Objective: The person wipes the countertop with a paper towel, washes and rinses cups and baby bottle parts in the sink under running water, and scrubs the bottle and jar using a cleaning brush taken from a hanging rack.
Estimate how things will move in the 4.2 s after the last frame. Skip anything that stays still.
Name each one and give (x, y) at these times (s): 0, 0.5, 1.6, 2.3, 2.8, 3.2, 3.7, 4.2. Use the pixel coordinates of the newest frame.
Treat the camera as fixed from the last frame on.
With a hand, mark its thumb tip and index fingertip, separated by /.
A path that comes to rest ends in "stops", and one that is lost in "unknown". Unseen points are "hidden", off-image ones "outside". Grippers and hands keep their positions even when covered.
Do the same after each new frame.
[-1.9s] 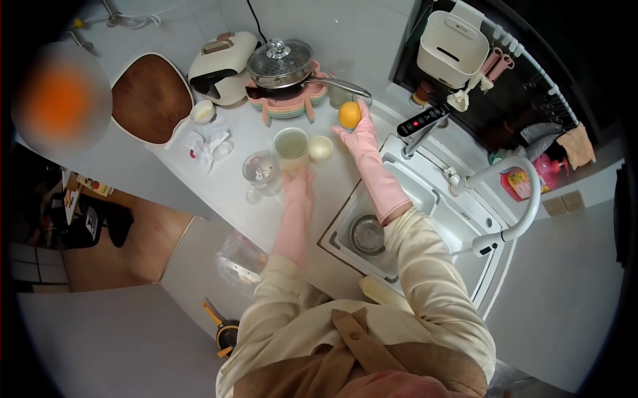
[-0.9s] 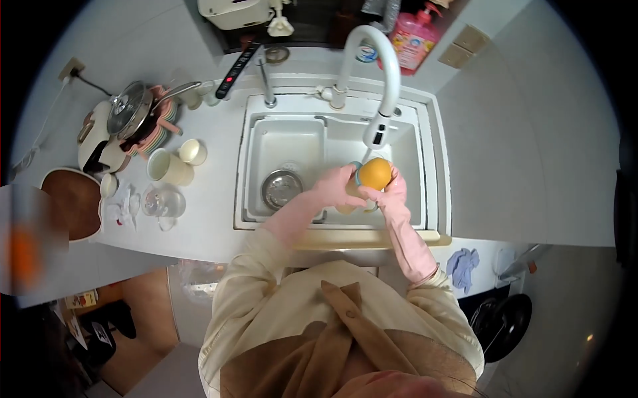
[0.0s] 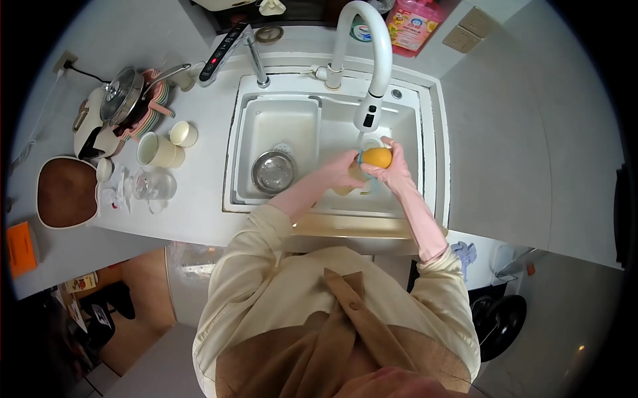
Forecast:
orange bottle cap: (377, 158) (384, 141) (344, 142) (337, 152) (337, 150) (331, 147) (283, 132) (277, 128)
blue bottle collar ring: (362, 161) (373, 148) (353, 143) (346, 154) (345, 151) (341, 147) (287, 135) (280, 135)
baby bottle with blue handles: (353, 179) (354, 174) (345, 168) stops
left hand: (363, 187)/(359, 161) (356, 183)/(366, 162) (353, 142)/(345, 140) (336, 137)/(341, 147) (335, 136)/(343, 143) (329, 132)/(337, 141) (283, 121)/(275, 129) (277, 120)/(269, 119)
right hand: (365, 170)/(380, 139) (386, 152)/(378, 135) (343, 145)/(343, 136) (344, 154)/(343, 155) (354, 153)/(353, 155) (366, 151)/(364, 152) (361, 155)/(356, 155) (363, 155)/(358, 156)

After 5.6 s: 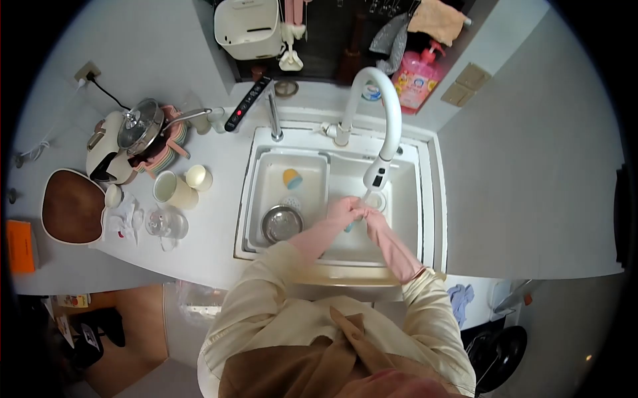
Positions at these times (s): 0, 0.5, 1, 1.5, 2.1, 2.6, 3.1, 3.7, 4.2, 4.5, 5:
thin wire straw brush with pink loop handle: hidden (302, 10) (312, 9) (312, 9) (310, 12) (306, 13) (430, 186) (383, 191) (372, 199) (373, 199) (378, 196)
right hand: (357, 211)/(353, 209) (442, 109)/(447, 121) outside/(305, 5) (310, 0)/(310, 6) outside/(304, 1) outside (447, 165)/(439, 164) (393, 176)/(386, 178) (370, 199)/(368, 200) (372, 199)/(370, 200) (376, 191)/(374, 194)

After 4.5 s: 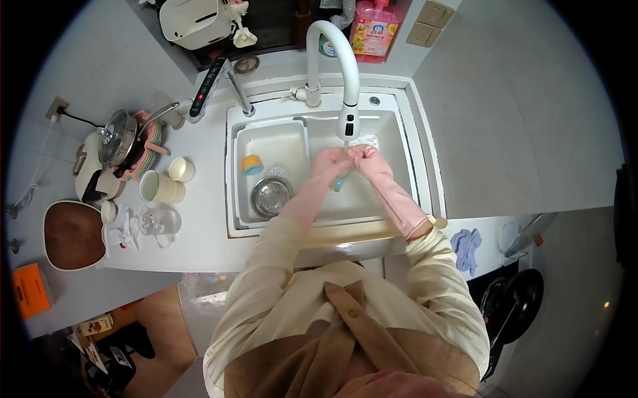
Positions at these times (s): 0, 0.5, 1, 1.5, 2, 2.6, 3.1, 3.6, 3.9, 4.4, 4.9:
clear silicone bottle nipple: (346, 154) (348, 152) (346, 156) (336, 164) (338, 163) (334, 164) (346, 155) stops
thin wire straw brush with pink loop handle: (353, 151) (356, 147) (372, 158) (349, 169) (349, 165) (340, 164) (352, 160) (356, 151) (366, 132) (361, 125) (361, 120)
left hand: (350, 165)/(349, 154) (351, 164)/(346, 153) (349, 161)/(344, 148) (342, 169)/(336, 154) (338, 175)/(333, 158) (321, 190)/(323, 182) (352, 159)/(355, 153) (347, 158)/(344, 154) (351, 160)/(344, 158) (339, 161)/(345, 152) (340, 161)/(345, 154)
right hand: (353, 152)/(351, 154) (354, 143)/(353, 146) (376, 147)/(372, 158) (349, 157)/(346, 167) (354, 148)/(346, 153) (334, 161)/(329, 166) (346, 165)/(342, 168) (352, 143)/(352, 150) (385, 104)/(370, 105) (372, 103)/(358, 105) (371, 101)/(358, 102)

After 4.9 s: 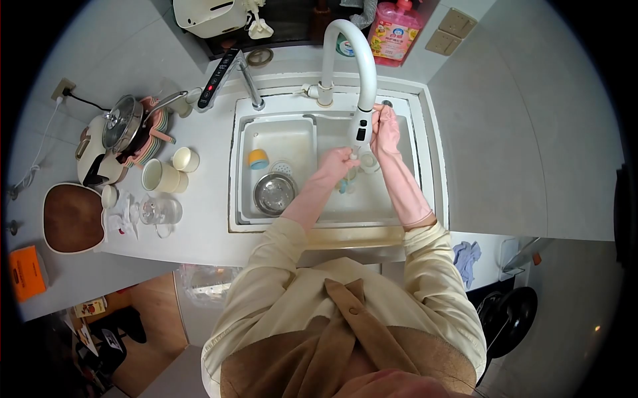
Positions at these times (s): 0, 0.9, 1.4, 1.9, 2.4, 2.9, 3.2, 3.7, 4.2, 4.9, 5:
clear silicone bottle nipple: (354, 155) (354, 159) (352, 152) (323, 143) hidden hidden hidden hidden hidden hidden hidden
thin wire straw brush with pink loop handle: (374, 125) (371, 143) (358, 160) (334, 162) (311, 179) (274, 188) (277, 186) (298, 187) (251, 192) (259, 156) (284, 135)
stainless steel bowl: (275, 194) (275, 194) (275, 194) (275, 194) (275, 194) (274, 194) (281, 190) (270, 179) (257, 191) (204, 216) (199, 219)
left hand: (348, 163)/(354, 157) (352, 167)/(356, 158) (357, 140)/(359, 135) (332, 146)/(333, 138) (283, 187)/(283, 186) (260, 207)/(260, 204) (262, 195)/(260, 192) (253, 190)/(253, 190) (240, 209)/(233, 212) (195, 236)/(196, 243) (190, 237)/(189, 245)
right hand: (385, 106)/(372, 106) (375, 126)/(366, 127) (347, 162)/(350, 166) (333, 168)/(332, 167) (307, 177)/(306, 173) (271, 191)/(276, 192) (275, 185)/(276, 186) (307, 180)/(297, 180) (253, 194)/(247, 193) (245, 135)/(239, 142) (260, 102)/(258, 117)

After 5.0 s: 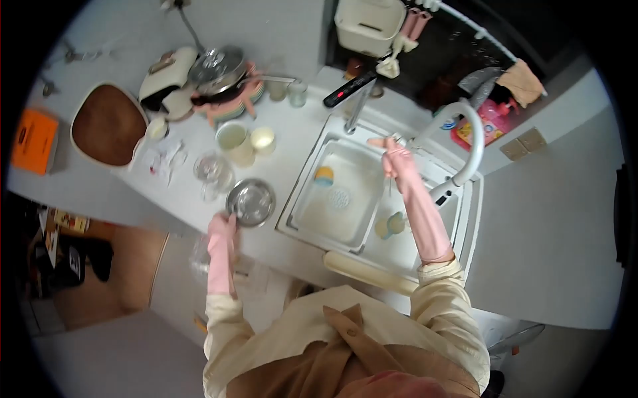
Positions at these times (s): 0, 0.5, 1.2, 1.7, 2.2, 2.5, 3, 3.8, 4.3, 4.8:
orange bottle cap: (325, 173) hidden hidden hidden (326, 171) (348, 186) (387, 212) (402, 215) (399, 217) hidden
blue bottle collar ring: (323, 181) hidden hidden hidden hidden hidden (397, 212) (411, 217) (408, 219) (406, 214)
thin wire straw brush with pink loop handle: (390, 173) (440, 51) (427, 33) hidden hidden hidden hidden hidden hidden hidden
pink-handled brush with white head: hidden (417, 31) (417, 31) (420, 32) (399, 44) (446, 188) (440, 240) (427, 215) (423, 219) (408, 226)
left hand: (236, 215)/(229, 222) (353, 165)/(346, 151) (361, 154)/(356, 145) (344, 176)/(334, 170) (319, 187)/(337, 171) (333, 181)/(339, 179) (398, 225)/(399, 206) (412, 232)/(409, 211) (410, 231)/(409, 212) (408, 225)/(410, 208)
right hand: (389, 137)/(371, 145) (438, 33)/(435, 28) (422, 29)/(428, 35) (414, 19)/(424, 28) (443, 174)/(459, 144) (462, 157)/(464, 136) (449, 239)/(456, 244) (434, 217)/(433, 218) (428, 223)/(425, 220) (410, 219)/(405, 222)

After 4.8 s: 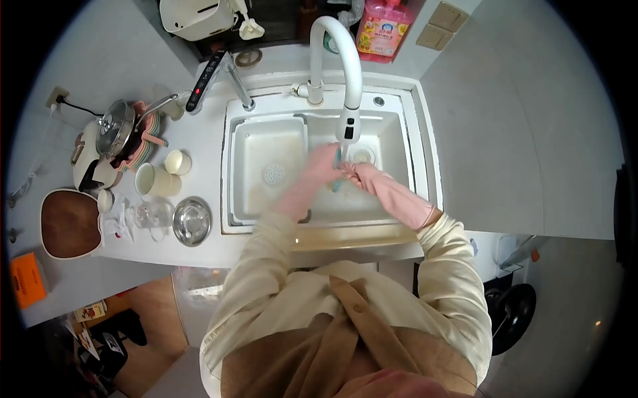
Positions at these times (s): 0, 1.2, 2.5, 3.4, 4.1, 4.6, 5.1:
orange bottle cap: hidden (332, 176) (340, 157) (342, 159) (333, 149) (328, 154) (321, 164)
blue bottle collar ring: (338, 159) (350, 175) (334, 182) (334, 183) (341, 179) (342, 179) (345, 186)
pink-handled brush with white head: (349, 170) (350, 160) (365, 152) (356, 154) (356, 166) (360, 172) (359, 170)
left hand: (344, 169)/(339, 152) (346, 191)/(341, 172) (348, 168)/(340, 149) (349, 174)/(349, 157) (347, 148)/(340, 146) (334, 148)/(331, 151) (333, 161)/(325, 158)
right hand: (346, 162)/(342, 168) (347, 163)/(344, 170) (369, 154)/(367, 154) (359, 154)/(356, 155) (365, 171)/(358, 170) (366, 173)/(367, 176) (352, 170)/(356, 179)

